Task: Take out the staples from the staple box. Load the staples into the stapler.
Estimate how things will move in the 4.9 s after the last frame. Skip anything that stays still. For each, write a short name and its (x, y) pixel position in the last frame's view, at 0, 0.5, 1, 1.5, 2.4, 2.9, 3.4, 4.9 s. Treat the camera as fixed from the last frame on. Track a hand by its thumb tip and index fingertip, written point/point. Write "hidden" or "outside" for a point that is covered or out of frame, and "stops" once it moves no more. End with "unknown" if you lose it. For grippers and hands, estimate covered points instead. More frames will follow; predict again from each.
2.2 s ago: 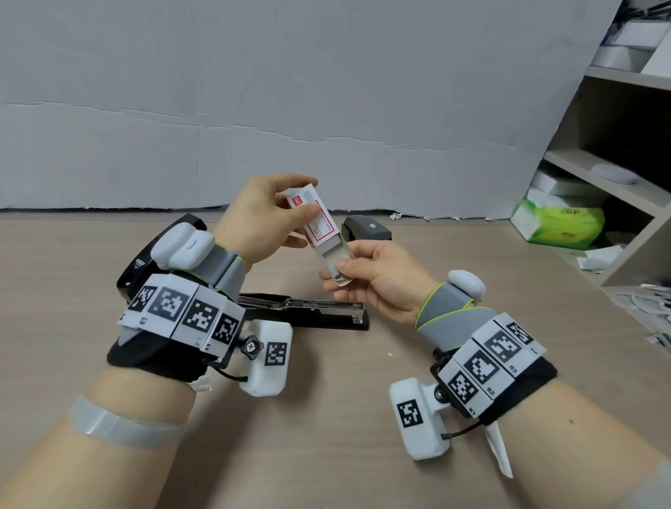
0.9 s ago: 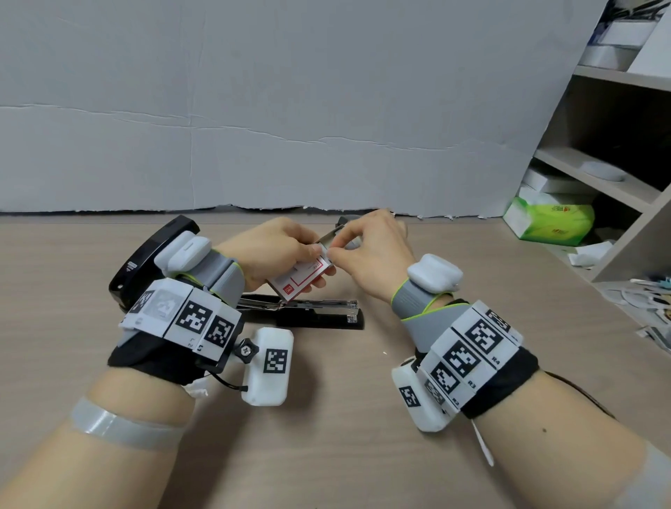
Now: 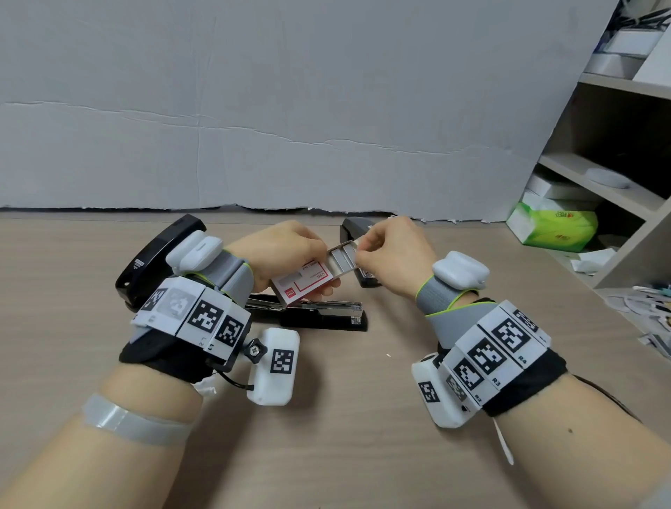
red and white staple box: (311, 275) (314, 276) (312, 275) (311, 262) (309, 259) (303, 255) (290, 254) (281, 274)
silver staple strip: hidden hidden hidden (339, 239) (338, 242) (338, 241) hidden (323, 302)
silver staple strip: hidden hidden hidden hidden hidden (326, 237) (315, 235) (298, 249)
left hand: (324, 257)/(331, 268) (325, 258)/(333, 267) (324, 257)/(330, 266) (331, 233)/(336, 249) (332, 230)/(331, 244) (319, 227)/(320, 244) (303, 226)/(305, 241) (285, 243)/(285, 256)
right hand: (360, 256)/(357, 260) (354, 259)/(362, 262) (344, 246)/(351, 244) (344, 244)/(341, 244) (344, 249)/(353, 244) (350, 251)/(349, 246) (354, 276)/(355, 278) (328, 307)/(334, 305)

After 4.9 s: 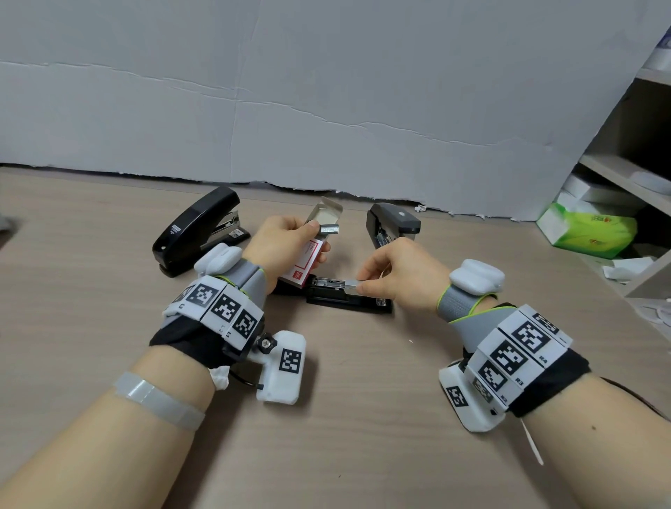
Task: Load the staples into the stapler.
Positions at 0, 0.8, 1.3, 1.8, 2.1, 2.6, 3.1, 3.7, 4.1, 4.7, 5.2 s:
red and white staple box: (310, 252) (307, 251) (309, 252) (308, 256) (308, 255) (309, 255) (308, 254) (308, 254) (309, 253) (308, 252) (334, 262)
silver staple strip: (329, 229) (325, 230) (327, 232) (327, 233) (320, 235) (328, 232) (332, 234) (339, 281) (339, 285) (360, 287) (364, 287)
left hand: (317, 222)/(316, 234) (313, 223)/(313, 235) (314, 224)/(313, 236) (316, 225)/(316, 237) (314, 224)/(318, 238) (319, 229)/(317, 237) (316, 229)/(316, 237) (313, 229)/(314, 237) (312, 229)/(313, 238) (314, 230)/(314, 239) (359, 245)/(352, 257)
right hand: (355, 289)/(361, 287) (372, 298)/(355, 285) (356, 268)/(354, 254) (329, 241)/(326, 227) (331, 232)/(326, 231) (329, 235)/(324, 230) (341, 238)/(337, 231) (343, 283)/(341, 281) (344, 286)/(344, 285) (376, 294)/(352, 284) (364, 263)/(355, 225)

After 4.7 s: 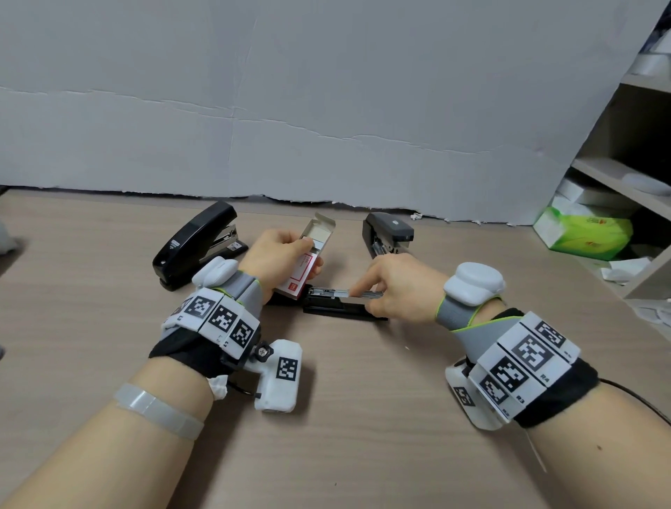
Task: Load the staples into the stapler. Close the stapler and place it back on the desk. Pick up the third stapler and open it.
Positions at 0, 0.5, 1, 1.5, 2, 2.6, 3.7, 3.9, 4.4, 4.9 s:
red and white staple box: (304, 262) (328, 271) (322, 352) (330, 353) stops
small slim black stapler: (331, 303) (331, 303) (311, 299) (321, 299) (325, 290) (329, 301) (362, 287) (348, 277) (346, 255) (347, 241)
left hand: (310, 241)/(309, 250) (352, 254)/(346, 266) (299, 299)/(295, 272) (260, 307)/(275, 285) (265, 280)/(284, 269) (279, 274)/(293, 262) (348, 276)/(380, 256) (321, 234)/(331, 195) (235, 234)/(224, 213) (227, 228)/(224, 211)
right hand: (371, 301)/(348, 292) (358, 272)/(348, 234) (355, 373)/(358, 332) (382, 324)/(383, 297) (378, 322)/(384, 299) (377, 323)/(385, 302) (364, 321)/(378, 308) (363, 316)/(380, 309) (335, 284)/(356, 280) (329, 274)/(354, 275)

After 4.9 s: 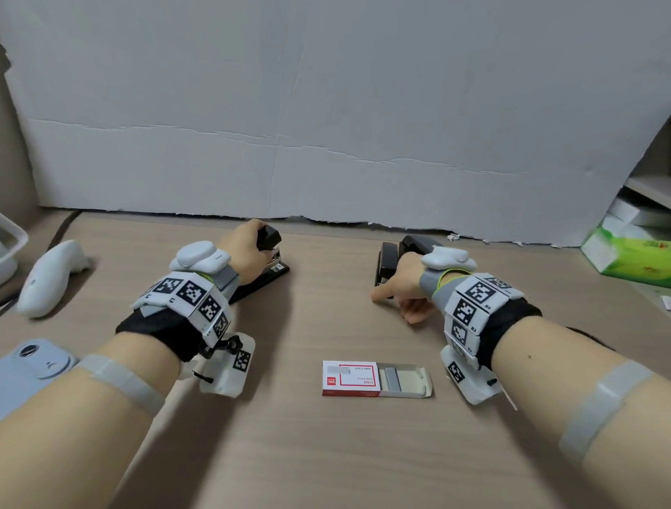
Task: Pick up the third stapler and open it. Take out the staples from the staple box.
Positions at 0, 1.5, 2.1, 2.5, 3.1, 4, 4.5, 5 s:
red and white staple box: (371, 380) (371, 380) (371, 380) (371, 380) (371, 380) (371, 380) (371, 364) (368, 362)
large glossy black stapler: (258, 262) (425, 342) (419, 341) (419, 338) (414, 336) (366, 317) (358, 312) (359, 312)
short silver staple strip: hidden hidden hidden hidden hidden hidden (391, 372) (388, 348)
left hand: (271, 250)/(268, 233) (363, 300)/(376, 309) (346, 317)/(373, 319) (346, 313)/(375, 309) (379, 326)/(391, 317) (357, 318)/(363, 294) (367, 310)/(379, 294) (368, 309)/(379, 293)
right hand: (368, 297)/(393, 298) (447, 317)/(441, 290) (433, 316)/(428, 302) (435, 332)/(441, 313) (454, 345)/(455, 341) (395, 374)/(384, 367) (393, 373)/(389, 363) (400, 348)/(392, 341)

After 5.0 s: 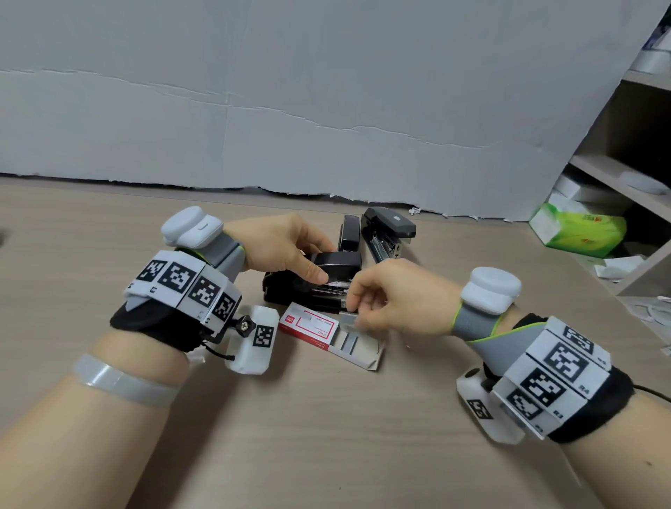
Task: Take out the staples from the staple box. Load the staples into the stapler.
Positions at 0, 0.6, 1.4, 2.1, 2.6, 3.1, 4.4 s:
short silver staple strip: (348, 319) (400, 277) (384, 293) (405, 294) (379, 293) (379, 295) hidden
right hand: (360, 319)/(352, 312) (408, 281)/(405, 278) (393, 292)/(389, 288) (401, 295)/(399, 291) (387, 292)/(379, 291) (386, 295)/(382, 293) (375, 294)/(358, 306)

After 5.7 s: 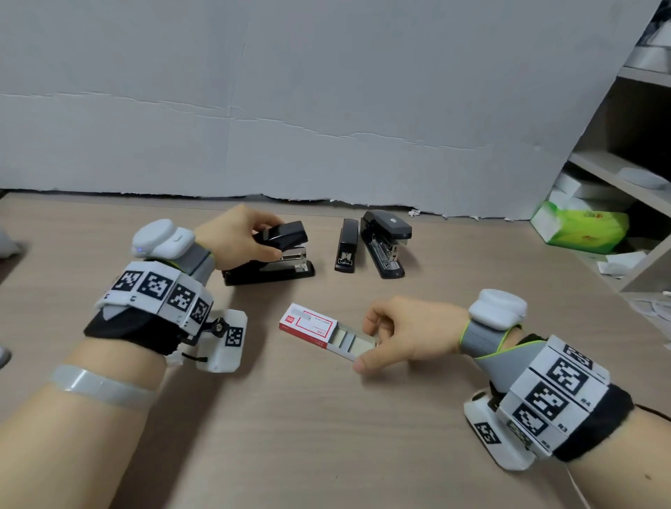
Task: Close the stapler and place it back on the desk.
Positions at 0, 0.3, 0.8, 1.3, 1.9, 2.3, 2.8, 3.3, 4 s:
red and white staple box: (327, 333) (325, 337) (333, 328) (353, 276) (349, 268) (355, 271) (361, 274) (369, 261) (372, 258)
large glossy black stapler: (273, 255) (279, 283) stops
left hand: (281, 253)/(287, 233) (297, 237)/(301, 211) (316, 314)/(308, 309) (337, 276)/(333, 270) (333, 270)/(331, 261) (337, 272)/(336, 260) (345, 277)/(343, 264) (357, 266)/(357, 253) (348, 245)/(359, 249)
right hand: (354, 366)/(367, 336) (359, 371)/(366, 340) (367, 354)/(374, 332) (377, 293)/(378, 271) (372, 276)/(367, 265) (391, 270)/(381, 262) (396, 273)/(395, 266) (406, 260)/(391, 261) (387, 282)/(385, 251)

